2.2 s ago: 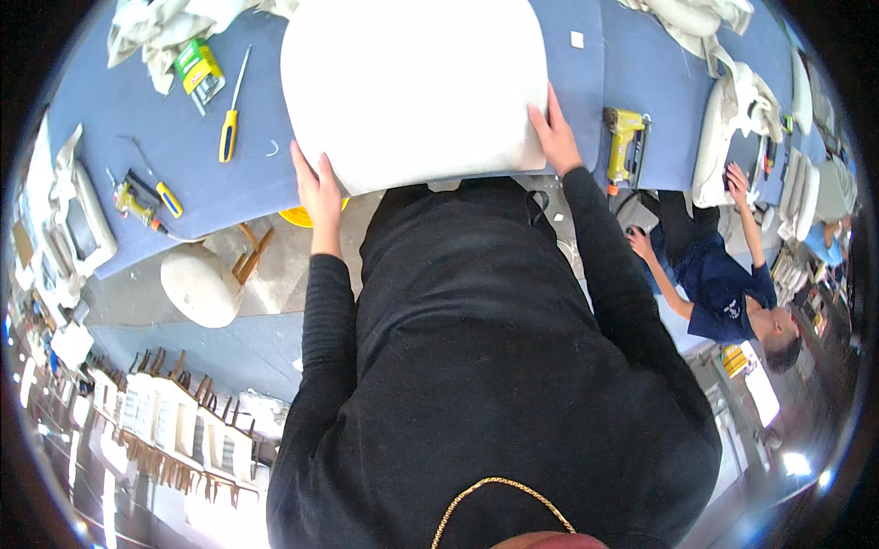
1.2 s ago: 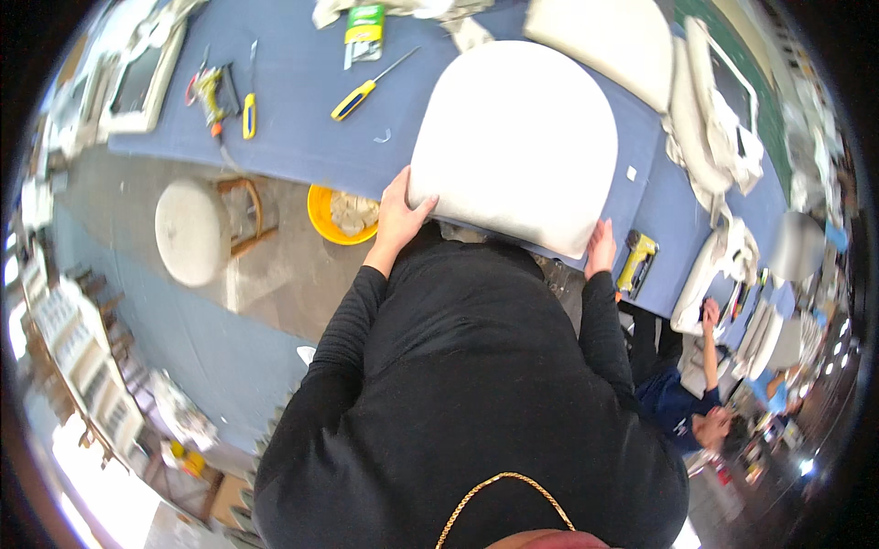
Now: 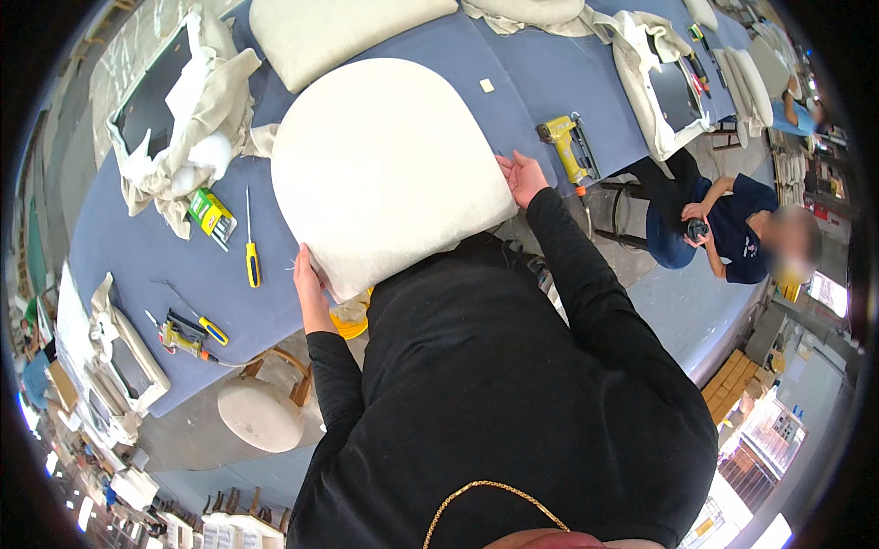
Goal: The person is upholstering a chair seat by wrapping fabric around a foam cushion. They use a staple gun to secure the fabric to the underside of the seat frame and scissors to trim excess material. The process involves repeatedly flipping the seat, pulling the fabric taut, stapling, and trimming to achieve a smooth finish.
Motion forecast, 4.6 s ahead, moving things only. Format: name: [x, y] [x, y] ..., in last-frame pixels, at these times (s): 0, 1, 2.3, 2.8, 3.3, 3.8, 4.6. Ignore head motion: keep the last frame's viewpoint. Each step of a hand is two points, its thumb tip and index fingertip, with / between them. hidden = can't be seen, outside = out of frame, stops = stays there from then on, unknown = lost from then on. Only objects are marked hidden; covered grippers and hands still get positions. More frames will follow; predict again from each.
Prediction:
beige fabric-covered chair seat: [385, 167] [396, 155] [422, 138] [400, 178] [381, 144] [365, 72] [378, 61]
red and white handled scissors: hidden [308, 208] [354, 191] [431, 190] [427, 155] [411, 118] [441, 126]
left hand: [301, 244]/[311, 245] [235, 188]/[257, 169] [377, 209]/[363, 214] [469, 233]/[451, 214] [425, 195]/[400, 149] [399, 160]/[379, 121] [422, 166]/[386, 110]
right hand: [513, 151]/[487, 156] [659, 139]/[622, 101] [500, 114]/[505, 77] [506, 179]/[492, 174] [394, 96]/[399, 72] [365, 34]/[380, 21] [423, 6]/outside

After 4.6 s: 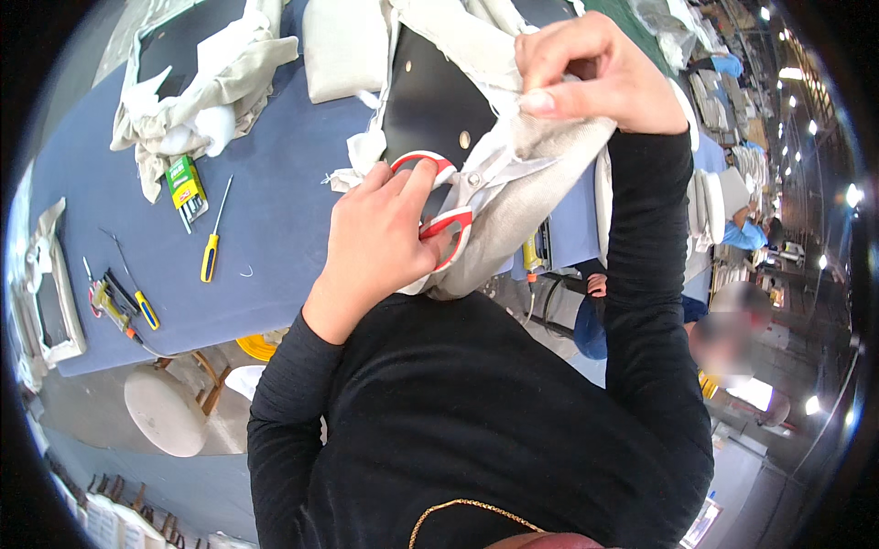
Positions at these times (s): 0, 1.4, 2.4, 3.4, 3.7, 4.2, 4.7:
beige fabric-covered chair seat: [470, 135] [501, 150] [503, 210] [486, 226] [475, 229] [485, 164] [476, 131]
red and white handled scissors: [456, 195] [488, 247] [516, 282] [533, 303] [536, 296] [316, 246] [313, 239]
small beige fabric scrap: hidden hidden hidden hidden hidden [528, 9] [608, 183]
left hand: [437, 227]/[430, 168] [474, 290]/[468, 235] [523, 346]/[519, 329] [559, 380]/[555, 364] [559, 382]/[554, 364] [336, 270]/[324, 264] [518, 215]/[524, 194]
right hand: [532, 113]/[530, 101] [520, 111]/[508, 102] [499, 159]/[486, 155] [488, 177]/[486, 173] [472, 198]/[483, 180] outside [558, 230]/[604, 159]

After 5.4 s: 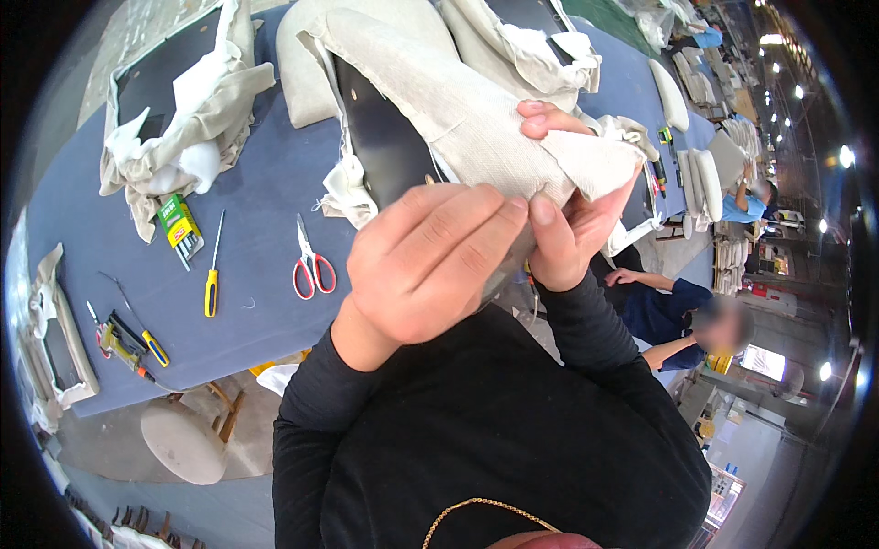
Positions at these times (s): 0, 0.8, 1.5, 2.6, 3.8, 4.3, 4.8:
beige fabric-covered chair seat: [446, 124] [398, 190] [473, 335] [433, 260] [489, 234] [470, 146] [450, 110]
red and white handled scissors: [310, 264] [310, 264] hidden hidden [309, 268] [460, 226] [447, 196]
small beige fabric scrap: [593, 161] [614, 187] [554, 323] hidden hidden hidden hidden
left hand: [487, 216]/[511, 204] [344, 341]/[331, 325] [465, 409]/[459, 258] [282, 320]/[264, 168] [324, 289]/[313, 297] [457, 255]/[440, 242] [437, 232]/[419, 189]
right hand: [524, 193]/[594, 136] [544, 184]/[606, 155] [553, 338]/[534, 304] [502, 295]/[500, 297] [576, 166]/[564, 114] [530, 114]/[541, 65] [517, 91]/[525, 44]

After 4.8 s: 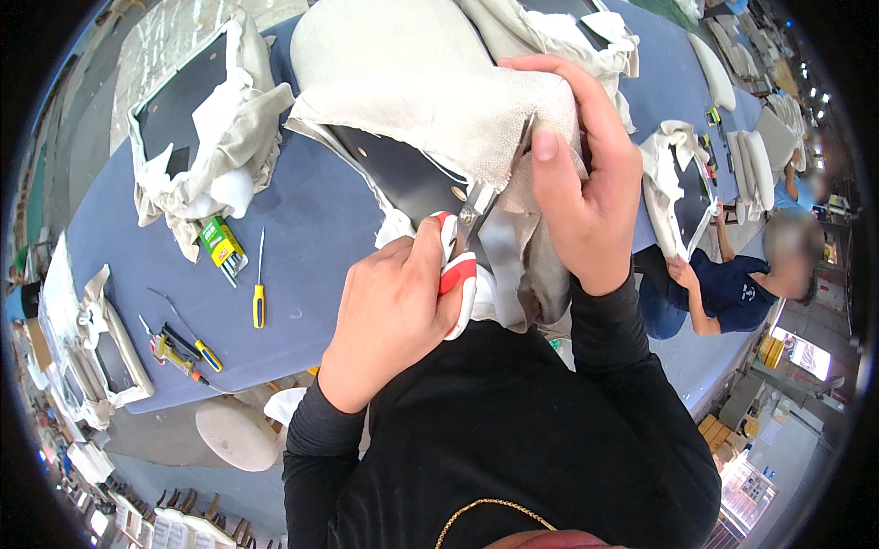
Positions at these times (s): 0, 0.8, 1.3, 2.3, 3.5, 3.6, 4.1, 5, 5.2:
beige fabric-covered chair seat: [446, 165] [446, 168] [451, 175] [457, 172] [481, 193] [482, 181] [464, 121] [436, 192] [451, 199]
red and white handled scissors: [463, 240] [451, 244] [457, 274] [451, 257] [345, 268] stops
left hand: [458, 272]/[437, 229] [443, 265]/[426, 220] [450, 295]/[431, 276] [452, 275]/[433, 267] [508, 188]/[460, 140] [514, 151]/[489, 128] [520, 155]/[516, 132] [470, 208]/[495, 130] [474, 128]/[489, 74]
right hand: [523, 130]/[526, 67] [515, 160]/[523, 83] [503, 174]/[515, 90] [519, 172]/[514, 90] [530, 146]/[502, 89] [538, 143]/[503, 84] [546, 125]/[519, 80] [471, 194]/[510, 51] [480, 158]/[520, 92]

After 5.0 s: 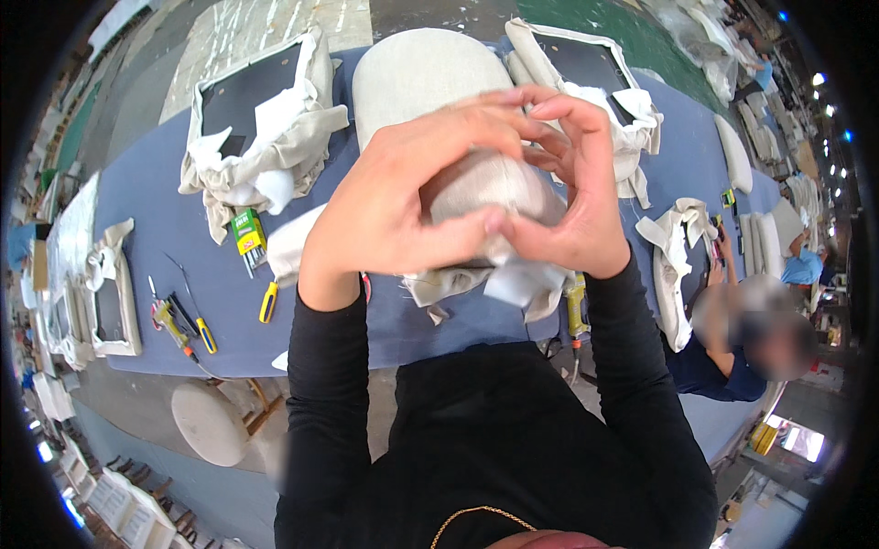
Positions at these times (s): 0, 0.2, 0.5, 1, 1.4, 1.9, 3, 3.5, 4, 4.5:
beige fabric-covered chair seat: [467, 199] [476, 212] [502, 179] [532, 124] [531, 123] [539, 134] [552, 150] [596, 145] [628, 187] [619, 187]
yellow pneumatic staple gun: [577, 305] [577, 305] [577, 305] [577, 305] [577, 305] [577, 305] [577, 305] [577, 305] [579, 295] [582, 285]
left hand: [490, 211]/[517, 160] [503, 158]/[521, 123] [520, 122]/[535, 95] [544, 105]/[539, 74] [545, 85]/[531, 72] [558, 86]/[538, 74] [569, 112]/[557, 85] [611, 148]/[604, 113] [630, 192]/[636, 139] [630, 177]/[628, 124]
right hand: [492, 211]/[537, 106] [504, 188]/[542, 141] [523, 157]/[543, 146] [552, 113]/[555, 114] [544, 126]/[570, 111] [556, 123]/[571, 118] [584, 131]/[580, 133] [608, 209]/[607, 203] [627, 194]/[627, 159] [572, 291]/[591, 278]

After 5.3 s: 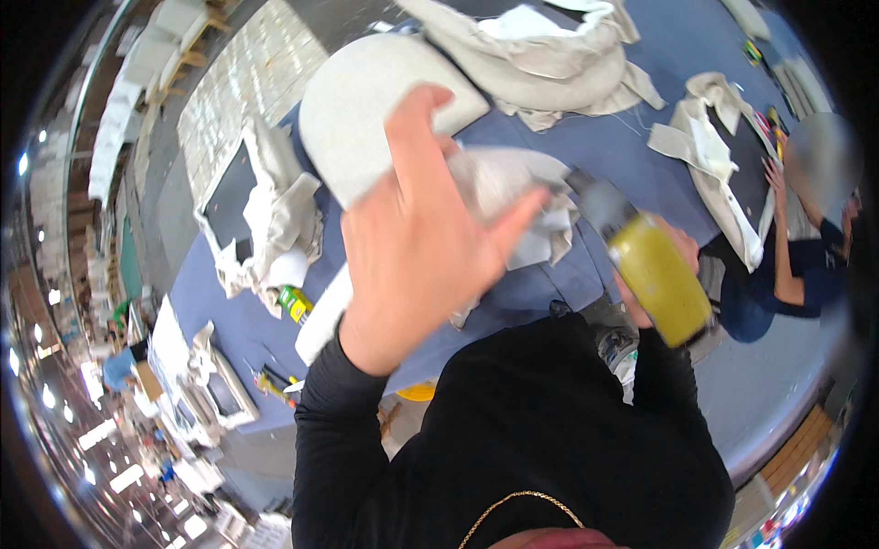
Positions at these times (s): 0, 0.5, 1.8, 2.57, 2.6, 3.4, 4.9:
beige fabric-covered chair seat: [488, 199] [426, 328] [478, 241] [469, 371] [471, 372] [437, 420] [415, 356]
yellow pneumatic staple gun: [646, 264] [641, 340] [573, 246] [620, 237] [610, 237] [456, 458] [456, 458]
left hand: [532, 198]/[446, 110] [533, 322]/[436, 264] [471, 155]/[447, 66] [484, 413]/[458, 351] [489, 418]/[461, 359] [435, 496]/[457, 451] [398, 376]/[364, 326]
right hand: [610, 253]/[627, 218] [596, 331]/[603, 305] [559, 263]/[561, 196] [608, 239]/[623, 213] [600, 234]/[615, 207] [477, 315]/[439, 293] [625, 244]/[614, 170]

